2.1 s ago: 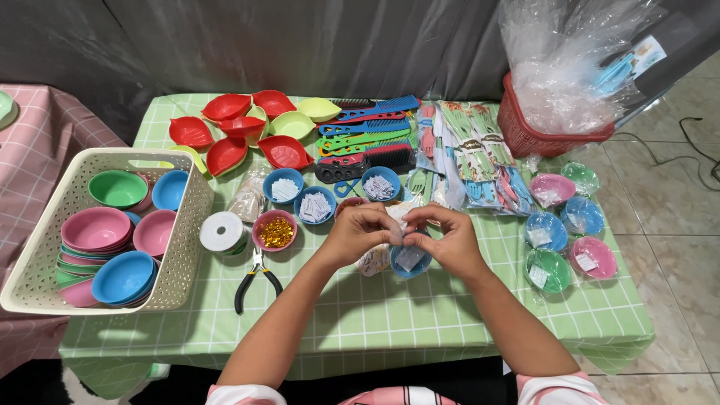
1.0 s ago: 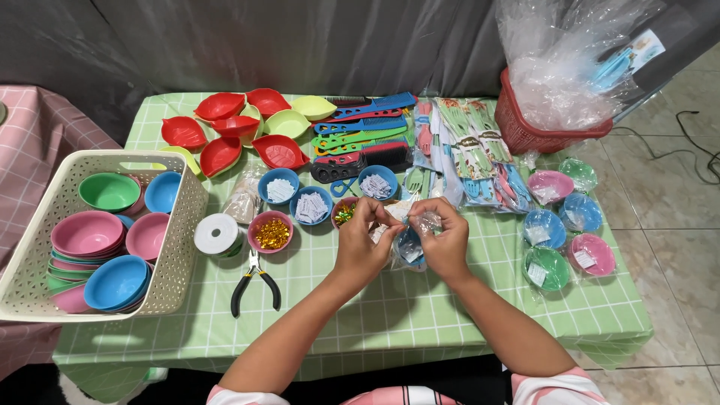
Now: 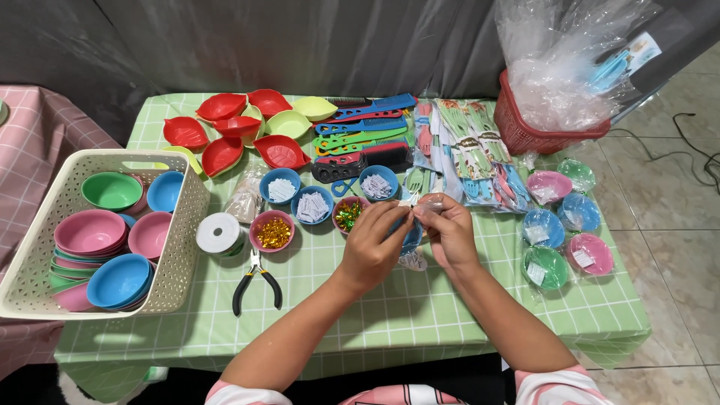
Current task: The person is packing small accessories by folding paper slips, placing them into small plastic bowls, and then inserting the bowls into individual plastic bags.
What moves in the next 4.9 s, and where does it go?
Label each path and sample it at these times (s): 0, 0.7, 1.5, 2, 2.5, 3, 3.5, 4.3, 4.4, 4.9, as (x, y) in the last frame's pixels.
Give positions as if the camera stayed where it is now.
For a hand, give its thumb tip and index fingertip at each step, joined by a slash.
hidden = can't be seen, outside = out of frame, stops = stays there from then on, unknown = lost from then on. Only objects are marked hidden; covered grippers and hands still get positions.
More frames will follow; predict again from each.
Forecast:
blue bowl in clear bag: (406, 234) (403, 238) (410, 255) (404, 244) (401, 242) (398, 248) (393, 260) (553, 179) (574, 169) (554, 168)
left hand: (411, 221)/(416, 218) (404, 225)/(407, 215) (403, 224)/(404, 223) (403, 219)/(405, 212) (393, 213)/(388, 215) (394, 215)/(393, 218) (405, 226)/(402, 230) (388, 209)/(374, 173) (388, 211)/(380, 178) (385, 217)/(376, 192)
right hand: (415, 209)/(419, 203) (408, 215)/(413, 205) (398, 227)/(408, 228) (407, 211)/(418, 202) (387, 231)/(402, 217) (400, 218)/(404, 224) (400, 234)/(405, 235) (572, 165)/(580, 160) (593, 160)/(602, 164) (565, 109)/(575, 111)

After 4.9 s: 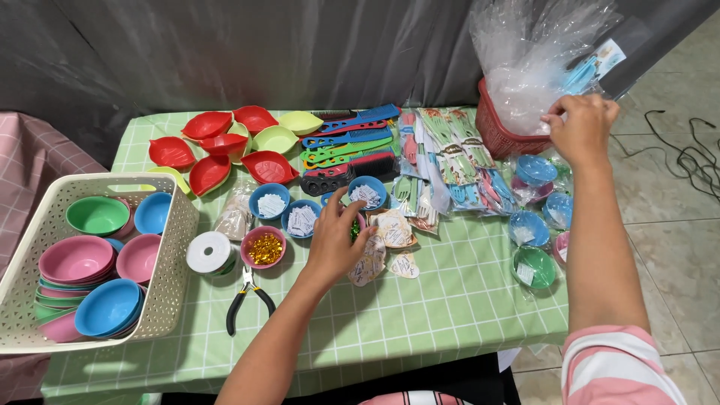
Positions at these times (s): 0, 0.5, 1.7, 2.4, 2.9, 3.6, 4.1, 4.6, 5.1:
small pink plastic bowl: (75, 258) (75, 258) (75, 258) (75, 258) (75, 258) (84, 261) (311, 187) (384, 210) (387, 210)
clear plastic bag: hidden hidden (380, 249) (402, 259) (404, 257) (409, 256) (404, 279) (412, 269) (410, 266)
left hand: (375, 228)/(365, 203) (365, 223)/(362, 204) (373, 225)/(371, 215) (381, 234)/(372, 244) (152, 223)/(152, 197) (92, 279)/(87, 269) (303, 211)/(316, 204) (365, 234)/(386, 219) (380, 225)/(380, 222)
right hand: (541, 115)/(551, 117) (603, 85)/(604, 88) (390, 262)/(380, 206) (411, 223)/(411, 225) (417, 214)/(420, 216) (421, 212)/(424, 213) (403, 239)/(405, 238) (402, 236)/(400, 231) (406, 215)/(415, 175)

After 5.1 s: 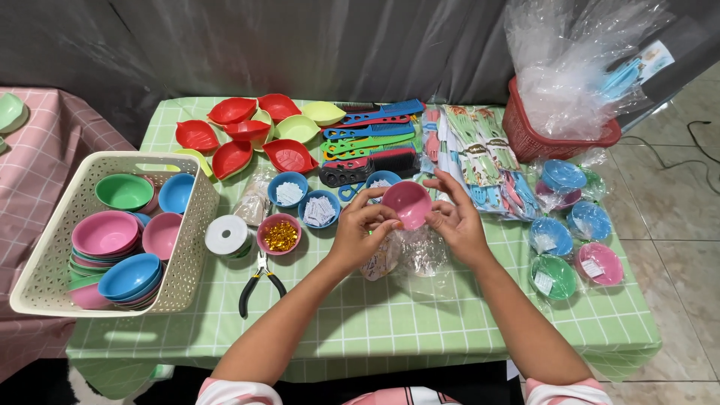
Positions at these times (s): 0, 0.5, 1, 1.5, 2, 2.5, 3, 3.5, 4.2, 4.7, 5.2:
small pink plastic bowl: (406, 205) (412, 205) (408, 208) (409, 209) (392, 226) (392, 226) (405, 210) (410, 199) (416, 197) (413, 200) (413, 209)
clear plastic bag: (425, 263) (428, 261) (428, 266) (427, 266) (419, 277) (413, 282) (423, 268) (417, 259) (416, 257) (408, 250) (411, 254)
white paper slip: hidden hidden hidden hidden (385, 215) (391, 234) (402, 215) (409, 203) (410, 203) (408, 204) (408, 210)
left hand: (398, 220)/(398, 217) (278, 184)/(273, 178) (278, 185)/(282, 181) (272, 173)/(283, 166) (381, 214)/(383, 208) (390, 232)/(400, 213) (392, 228)/(387, 199) (403, 231)/(401, 214) (391, 220)/(392, 220) (386, 210)/(391, 211) (390, 209)/(395, 193)
right hand: (424, 212)/(437, 171) (431, 211)/(428, 182) (426, 214)/(423, 184) (428, 212)/(425, 185) (407, 228)/(401, 200) (401, 233)/(394, 204) (421, 208)/(419, 185) (424, 205)/(429, 180) (425, 209)/(435, 182) (431, 206)/(435, 182) (433, 204)/(433, 187)

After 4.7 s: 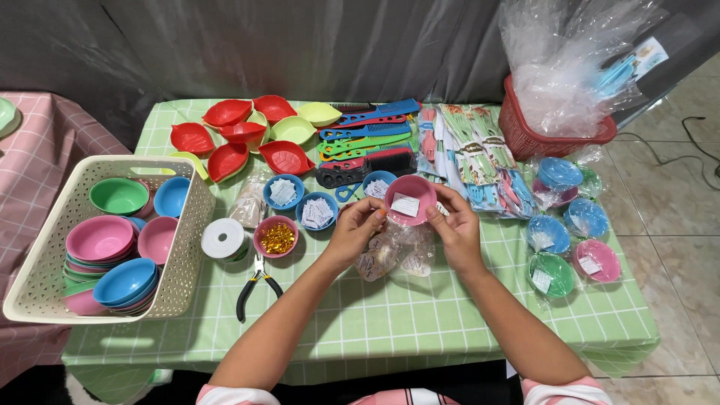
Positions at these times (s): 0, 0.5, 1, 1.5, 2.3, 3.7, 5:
small pink plastic bowl: (411, 200) (411, 209) (401, 216) (406, 214) (415, 215) (421, 224) (443, 254)
clear plastic bag: (406, 251) (409, 254) (408, 258) (404, 255) (406, 261) (386, 251) (386, 257)
white paper slip: (405, 205) (405, 210) (398, 216) (402, 215) (406, 220) (417, 226) (444, 259)
left hand: (384, 211)/(389, 211) (388, 210)/(392, 194) (391, 218)/(389, 192) (392, 213)/(384, 186) (392, 218)/(389, 219) (384, 229)/(382, 213) (384, 234)/(377, 229)
right hand: (428, 206)/(432, 182) (430, 205)/(430, 187) (428, 205)/(412, 195) (434, 205)/(418, 192) (435, 204)/(417, 188) (431, 213)/(425, 196) (437, 246)/(421, 227)

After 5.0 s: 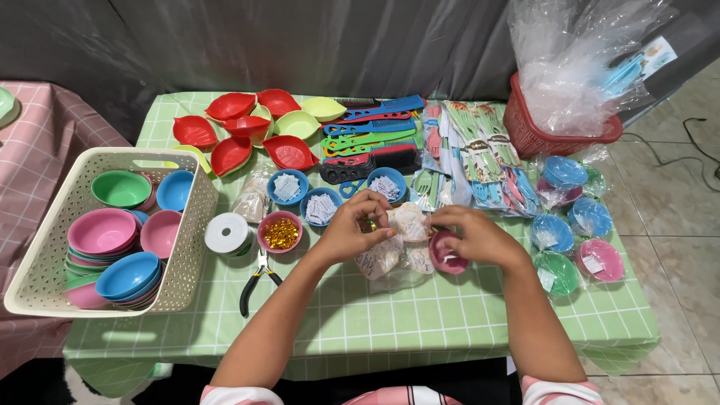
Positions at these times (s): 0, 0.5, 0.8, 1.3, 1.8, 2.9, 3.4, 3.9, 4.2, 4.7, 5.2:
small pink plastic bowl: (449, 252) (446, 259) (446, 259) (445, 256) (427, 204) (403, 210) (406, 224) (403, 231) (403, 241) (386, 265) (407, 231)
clear plastic bag: (393, 254) (407, 254) (405, 258) (391, 268) (411, 269) (384, 257) (390, 263) (394, 249) (397, 244) (390, 253) (414, 229)
white paper slip: (450, 258) (441, 261) (441, 261) (439, 261) (420, 200) (404, 207) (406, 221) (401, 228) (399, 239) (386, 263) (404, 233)
left hand: (391, 231)/(384, 226) (395, 227)/(394, 244) (395, 227)/(399, 238) (389, 222)/(388, 231) (402, 235)/(399, 243) (387, 210)/(384, 190) (393, 207)/(400, 191) (396, 211)/(399, 200) (399, 215)/(399, 209) (395, 209)/(394, 205) (429, 266)/(398, 191)
right hand: (443, 245)/(427, 225) (420, 234)/(419, 236) (425, 236)/(418, 237) (449, 248)/(448, 246) (443, 205)/(451, 194) (410, 231)/(418, 188) (427, 218)/(419, 200) (419, 226)/(417, 210) (422, 220)/(420, 225) (398, 251)/(398, 234) (431, 210)/(436, 212)

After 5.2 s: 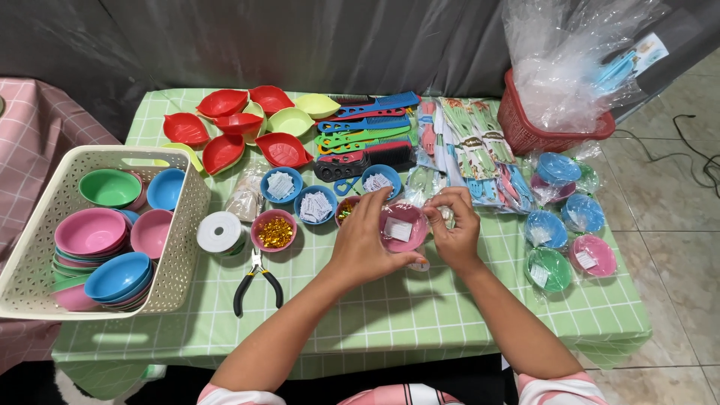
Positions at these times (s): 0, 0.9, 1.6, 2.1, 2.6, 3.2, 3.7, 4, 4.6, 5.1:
small pink plastic bowl: (402, 227) (399, 226) (389, 247) (399, 246) (406, 250) (395, 258) (397, 239) (399, 247) (401, 255) (397, 264)
clear plastic bag: (408, 225) (403, 225) (390, 242) (399, 240) (404, 243) (395, 250) (397, 231) (400, 237) (402, 245) (397, 256)
white paper slip: (398, 230) (398, 226) (386, 245) (398, 244) (406, 252) (397, 262) (397, 238) hidden hidden hidden
left hand: (424, 262)/(391, 187) (423, 246)/(394, 200) (402, 222)/(393, 206) (408, 221)/(402, 214) (405, 215)/(405, 211) (403, 215)/(400, 210) (398, 219)/(397, 210) (399, 216)/(396, 214) (398, 219)/(402, 211) (404, 225)/(405, 221)
right hand: (426, 206)/(430, 208) (408, 222)/(405, 195) (395, 236)/(386, 227) (410, 213)/(394, 223) (417, 209)/(403, 223) (397, 232)/(394, 242) (408, 219)/(394, 218) (409, 218)/(402, 225) (393, 234)/(400, 230) (392, 242)/(398, 244)

